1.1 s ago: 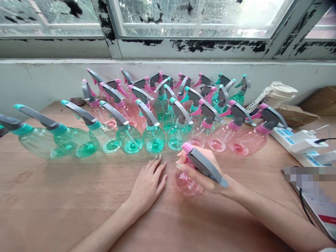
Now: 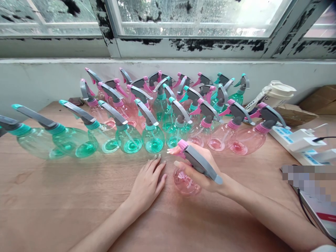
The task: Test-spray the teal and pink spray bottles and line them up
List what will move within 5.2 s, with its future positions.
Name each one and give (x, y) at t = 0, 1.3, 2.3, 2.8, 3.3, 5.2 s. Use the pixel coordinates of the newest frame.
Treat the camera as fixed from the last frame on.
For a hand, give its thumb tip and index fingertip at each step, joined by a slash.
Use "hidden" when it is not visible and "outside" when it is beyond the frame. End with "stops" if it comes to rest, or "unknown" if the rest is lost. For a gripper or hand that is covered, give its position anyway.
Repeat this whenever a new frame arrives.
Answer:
pink spray bottle with grey trigger head: (190, 174) (190, 173) (192, 176) (203, 178) (275, 161) hidden
left hand: (164, 174)/(166, 167) (164, 175)/(165, 166) (164, 175)/(166, 165) (164, 175)/(165, 165) (164, 172)/(165, 163) (48, 141)/(38, 139)
right hand: (178, 165)/(176, 159) (181, 164)/(176, 156) (175, 182)/(180, 142) (195, 186)/(195, 163) (272, 161)/(276, 153) (162, 225)/(161, 223)

